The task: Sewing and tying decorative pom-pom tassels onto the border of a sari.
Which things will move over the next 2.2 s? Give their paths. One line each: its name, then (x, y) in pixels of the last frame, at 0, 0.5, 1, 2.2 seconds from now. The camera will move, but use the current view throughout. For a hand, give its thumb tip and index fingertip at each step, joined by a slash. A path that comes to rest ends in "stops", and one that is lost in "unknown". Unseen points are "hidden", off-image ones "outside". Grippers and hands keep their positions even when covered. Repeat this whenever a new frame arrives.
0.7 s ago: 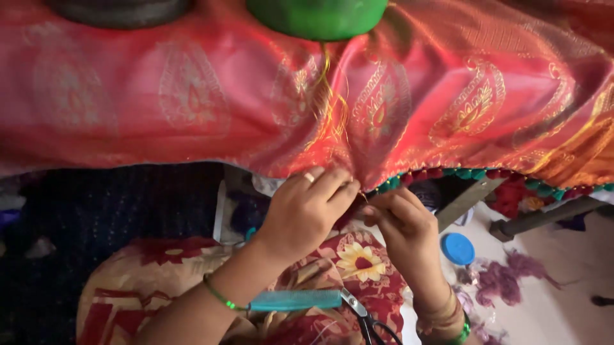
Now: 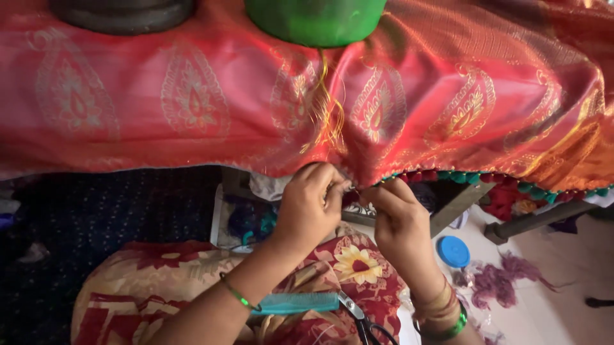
dark red thread tassel: (351, 199) (360, 207) (344, 221) (357, 213)
left hand: (341, 182)/(336, 183) (358, 209)/(360, 201) (348, 201)/(345, 195) (341, 191)/(346, 187)
right hand: (381, 206)/(364, 197) (376, 209)/(374, 203) (363, 204)/(355, 192) (379, 201)/(385, 199)

